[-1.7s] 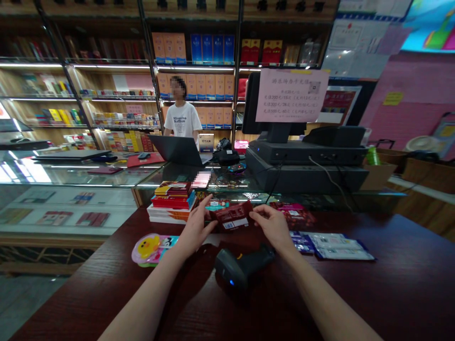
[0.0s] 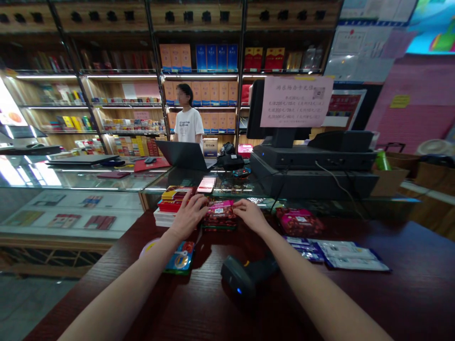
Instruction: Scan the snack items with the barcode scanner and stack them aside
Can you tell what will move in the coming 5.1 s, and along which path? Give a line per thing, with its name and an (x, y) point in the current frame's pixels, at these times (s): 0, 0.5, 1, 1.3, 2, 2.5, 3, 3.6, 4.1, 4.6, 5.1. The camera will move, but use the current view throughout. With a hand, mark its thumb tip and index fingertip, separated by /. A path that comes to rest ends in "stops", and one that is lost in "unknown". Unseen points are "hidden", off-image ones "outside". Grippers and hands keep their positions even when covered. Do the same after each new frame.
red and pink snack packet: (300, 219) (300, 219) (300, 219) (300, 219) (300, 219) (300, 219) (300, 219) (300, 219) (307, 219) (309, 219) (280, 207)
left hand: (202, 212)/(209, 212) (202, 213)/(208, 214) (209, 221)/(208, 216) (208, 219)/(207, 215) (217, 214)/(216, 206) (240, 213)/(243, 203) (270, 218)/(275, 207) (284, 222)/(288, 216) (289, 218)/(289, 217) (287, 213)/(289, 213) (260, 201)/(259, 203)
right hand: (234, 210)/(233, 208) (234, 212)/(231, 210) (229, 220)/(229, 209) (229, 219)/(228, 209) (238, 217)/(238, 206) (271, 217)/(268, 207) (301, 217)/(298, 209) (321, 219)/(313, 214) (321, 221)/(312, 216) (322, 219)/(313, 216) (298, 213)/(291, 211)

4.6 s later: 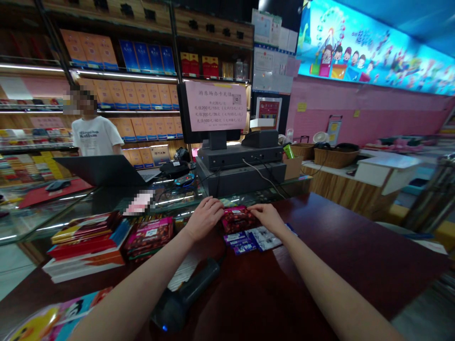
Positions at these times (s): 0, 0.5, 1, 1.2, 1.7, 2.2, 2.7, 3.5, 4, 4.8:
red and pink snack packet: (238, 215) (207, 213) (180, 225) (173, 229) (163, 238) (157, 245) (141, 241) (129, 240) stops
black handheld barcode scanner: (185, 296) (185, 296) (185, 296) (185, 296) (185, 296) (185, 296) (185, 296) (179, 298) (173, 273) (171, 286)
left hand: (221, 215)/(223, 214) (188, 212)/(188, 214) (157, 225)/(161, 209) (149, 233)/(161, 213) (161, 256)/(151, 222) (154, 261)/(147, 227) (139, 257)/(130, 227) (128, 257)/(118, 226) stops
right hand: (252, 211)/(247, 210) (228, 213)/(225, 212) (202, 216)/(203, 218) (195, 218)/(197, 221) (185, 222)/(189, 225) (178, 229)/(183, 231) (181, 242)/(181, 231) (192, 300)/(175, 289) (178, 286)/(172, 267) (184, 299)/(171, 273)

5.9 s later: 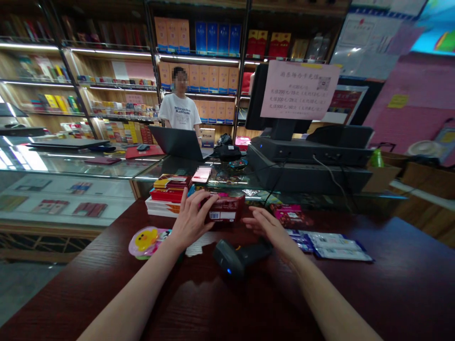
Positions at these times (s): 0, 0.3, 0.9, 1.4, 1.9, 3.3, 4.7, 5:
red and pink snack packet: (225, 208) (235, 213) (235, 213) (236, 214) (237, 210) (231, 205) (214, 198) (214, 198)
left hand: (212, 217)/(217, 196) (215, 219)/(223, 201) (212, 217)/(224, 203) (210, 214)/(225, 204) (211, 215)/(226, 203) (211, 205)/(202, 196) (196, 193)/(202, 179) (196, 194)/(203, 183)
right hand: (252, 211)/(248, 209) (249, 206)/(243, 206) (250, 207)/(244, 218) (247, 219)/(252, 221) (250, 217)/(258, 216) (255, 207)/(254, 190) (234, 195)/(231, 181) (234, 196)/(232, 182)

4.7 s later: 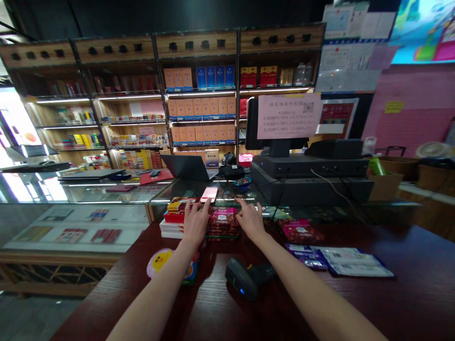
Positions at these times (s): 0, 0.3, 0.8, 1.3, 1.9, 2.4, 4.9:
left hand: (206, 213)/(210, 200) (206, 214)/(212, 203) (206, 214)/(212, 204) (207, 214)/(212, 205) (214, 213)/(218, 204) (245, 212)/(247, 209) unknown
right hand: (241, 213)/(238, 200) (241, 214)/(238, 201) (242, 214)/(239, 201) (242, 214)/(240, 201) (251, 213)/(246, 202) (281, 216)/(275, 206) (318, 231)/(312, 226)

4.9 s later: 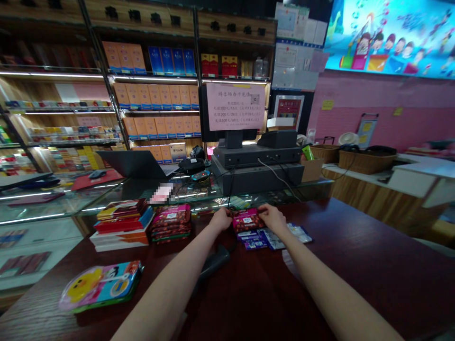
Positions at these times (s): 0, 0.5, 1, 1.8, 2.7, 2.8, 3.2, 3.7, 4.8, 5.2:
red and pink snack packet: (247, 220) (244, 221) (227, 212) (186, 209) (173, 223) (173, 224) (173, 226) (178, 226) (164, 221) (159, 220)
black handheld barcode scanner: (215, 262) (215, 262) (215, 262) (215, 262) (215, 262) (215, 262) (215, 262) (215, 262) (215, 262) (202, 276)
right hand: (262, 215)/(259, 211) (259, 215)/(255, 213) (243, 208)/(239, 206) (206, 205)/(202, 202) (198, 222)/(197, 222) (198, 221)/(199, 223) (194, 220)/(198, 224) (196, 217)/(199, 223) (200, 230)/(199, 224) (211, 278)/(197, 250)

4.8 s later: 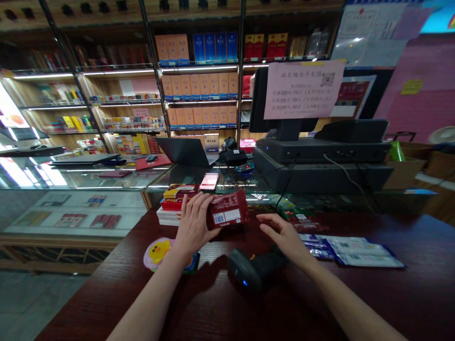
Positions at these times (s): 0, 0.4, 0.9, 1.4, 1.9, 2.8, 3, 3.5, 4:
red and pink snack packet: (228, 209) (222, 207) (222, 207) (221, 205) (220, 205) (225, 208) (229, 211) (239, 220) (241, 217)
black handheld barcode scanner: (254, 269) (255, 269) (251, 257) (245, 253) (248, 258) (256, 270) stops
left hand: (219, 224)/(214, 197) (212, 221)/(206, 195) (212, 221)/(207, 196) (211, 220)/(206, 196) (210, 219)/(205, 196) (215, 221)/(211, 197) (218, 223)/(215, 199) (225, 231)/(225, 205) (226, 230)/(226, 201)
right hand: (261, 225)/(257, 218) (275, 277)/(257, 244) (265, 267)/(248, 244) (256, 267)/(246, 245) (259, 273)/(246, 247) (262, 237)/(254, 229) (259, 218)/(255, 213) (258, 218)/(257, 219) (260, 216)/(260, 220)

